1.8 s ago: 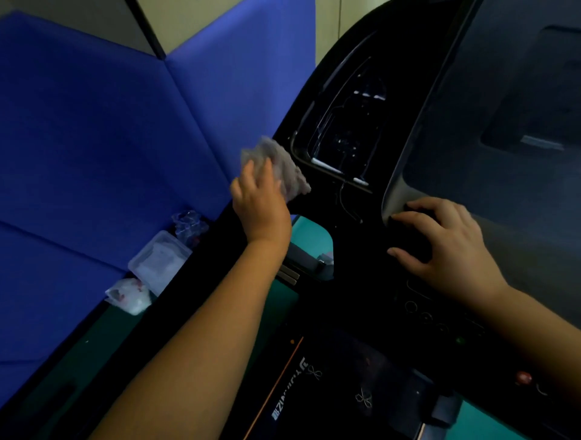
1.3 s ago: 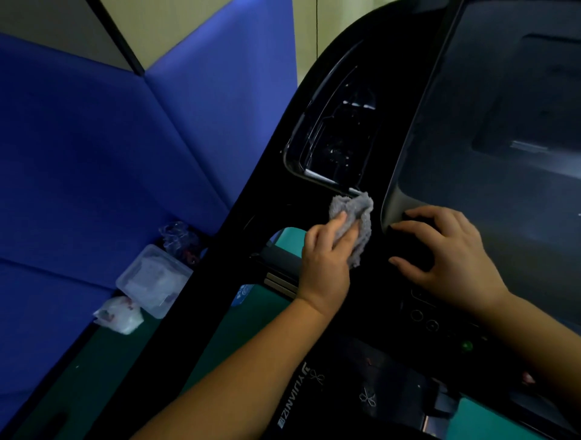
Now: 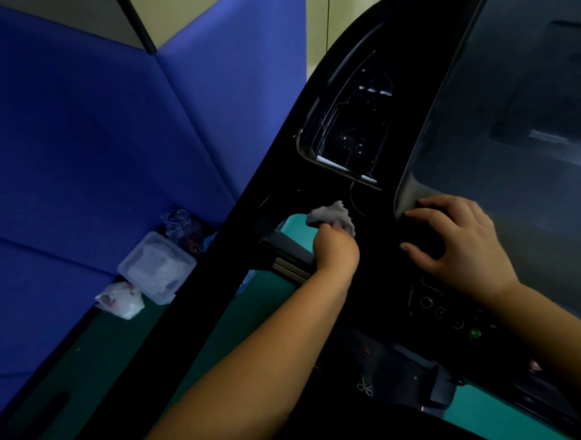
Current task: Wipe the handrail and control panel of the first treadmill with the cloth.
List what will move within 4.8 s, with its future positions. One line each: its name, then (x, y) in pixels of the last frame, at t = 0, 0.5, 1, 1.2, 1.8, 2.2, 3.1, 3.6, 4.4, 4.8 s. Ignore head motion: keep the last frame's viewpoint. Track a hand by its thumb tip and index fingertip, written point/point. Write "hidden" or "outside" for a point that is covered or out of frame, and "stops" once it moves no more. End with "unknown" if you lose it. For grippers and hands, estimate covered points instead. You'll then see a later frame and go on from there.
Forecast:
gray cloth: (332, 220) (338, 211) (347, 221) (317, 186) (290, 146) (327, 84) (431, 3) (307, 121) (392, 71) (426, 45)
left hand: (332, 225)/(334, 229) (327, 220)/(325, 213) (348, 232)/(339, 211) (323, 195)/(305, 174) (296, 162)/(283, 138) (325, 96)/(311, 55) (412, 12)/outside (299, 132)/(295, 93) (391, 84)/(391, 57) (417, 61)/(432, 44)
right hand: (407, 245)/(411, 213) (407, 249)/(412, 214) (407, 249)/(412, 214) (406, 247)/(411, 213) (405, 217)/(419, 184) (406, 207)/(418, 184) stops

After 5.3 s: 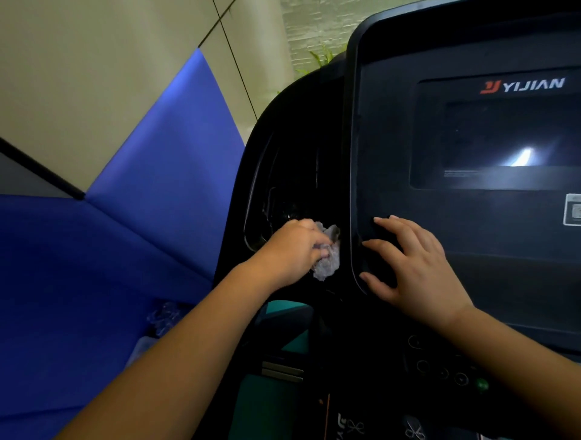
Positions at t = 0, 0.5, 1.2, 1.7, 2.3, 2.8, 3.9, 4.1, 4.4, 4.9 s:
gray cloth: (325, 252) (312, 170) (326, 244) (326, 246) (298, 243) (292, 236) (305, 238) (275, 196) (289, 231) (288, 218)
left hand: (325, 249)/(329, 242) (307, 180)/(305, 163) (330, 248)/(331, 250) (332, 252)/(334, 240) (301, 246)/(302, 236) (297, 231)/(287, 230) (307, 241)/(309, 231) (275, 201)/(274, 187) (281, 233)/(292, 229) (287, 218)/(286, 213)

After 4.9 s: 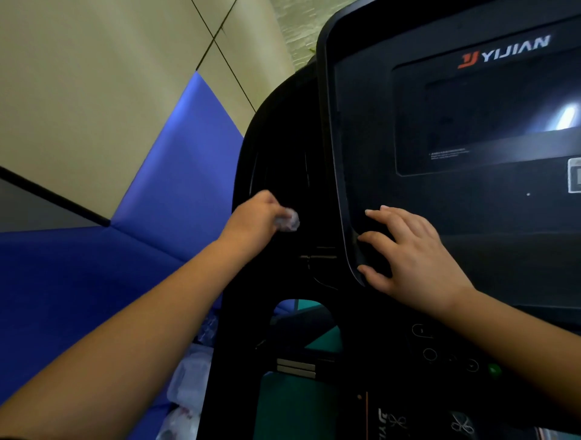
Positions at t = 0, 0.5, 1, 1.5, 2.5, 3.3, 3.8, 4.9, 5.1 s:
gray cloth: (288, 220) (284, 239) (292, 234) (256, 167) (244, 258) (217, 381) outside outside outside
left hand: (285, 220)/(285, 215) (280, 236)/(287, 231) (292, 233)/(295, 224) (245, 181)/(246, 151) (239, 272)/(232, 245) (217, 399)/(202, 363) outside/(193, 434) outside outside
right hand: (364, 269)/(365, 240) (364, 268)/(366, 239) (365, 271)/(366, 242) (365, 270)/(366, 242) (365, 269)/(366, 240) (387, 329)/(389, 290) outside outside outside

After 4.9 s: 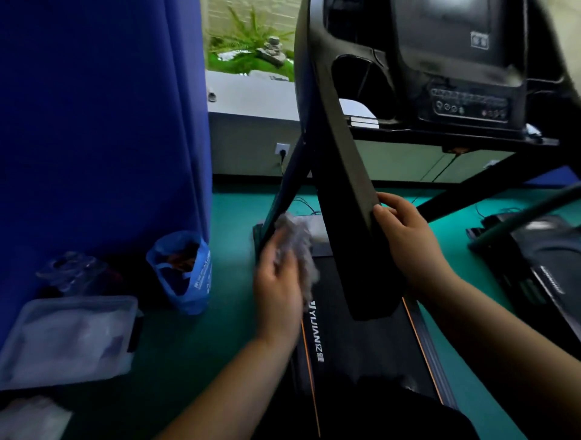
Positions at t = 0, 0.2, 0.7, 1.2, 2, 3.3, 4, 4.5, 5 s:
gray cloth: (298, 254) (353, 254) (289, 226) (319, 205) (296, 195) (293, 160) (301, 102) (326, 212) (319, 194)
left hand: (288, 247)/(293, 229) (353, 274)/(346, 242) (289, 218)/(292, 207) (322, 209)/(320, 194) (302, 192)/(306, 190) (297, 158)/(311, 162) (303, 96)/(307, 106) (333, 226)/(336, 217) (322, 190)/(324, 192)
right hand: (375, 204)/(369, 191) (375, 206)/(369, 194) (375, 206)/(369, 196) (371, 203)/(370, 195) (348, 171)/(364, 170) (339, 166)/(353, 162) (340, 166)/(356, 163) (342, 164)/(361, 163) (354, 194)/(368, 176)

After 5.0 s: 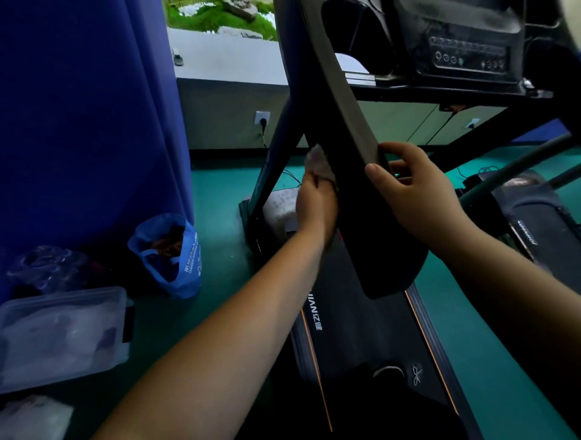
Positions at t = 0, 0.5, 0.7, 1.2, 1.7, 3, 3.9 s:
gray cloth: (319, 164) (308, 154) (338, 134) (362, 96) (348, 178) (380, 131) (378, 66)
left hand: (322, 159)/(323, 161) (303, 185)/(316, 157) (363, 154)/(342, 121) (368, 80)/(357, 103) (346, 139)/(357, 142) (365, 111)/(355, 65) (361, 113)/(357, 65)
right hand: (364, 162)/(377, 140) (378, 180)/(384, 159) (382, 180)/(388, 159) (384, 187)/(392, 170) (387, 187)/(394, 170) (388, 127)/(376, 124) (377, 83)/(376, 69)

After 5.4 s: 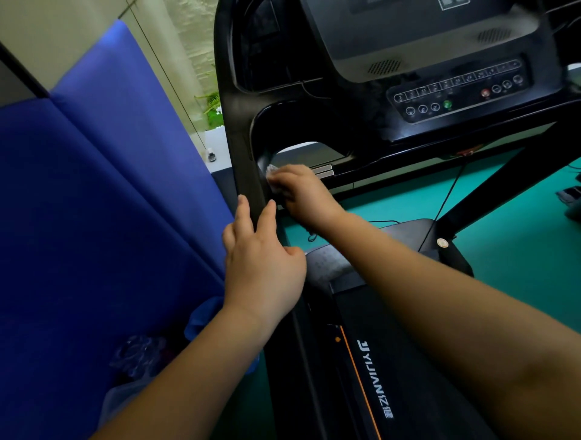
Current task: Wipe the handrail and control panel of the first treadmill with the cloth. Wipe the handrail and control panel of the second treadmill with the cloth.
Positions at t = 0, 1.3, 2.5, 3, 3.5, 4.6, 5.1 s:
gray cloth: (272, 175) outside hidden hidden hidden hidden hidden
left hand: (287, 242)/(269, 192) outside unknown
right hand: (283, 192)/(271, 175) outside unknown

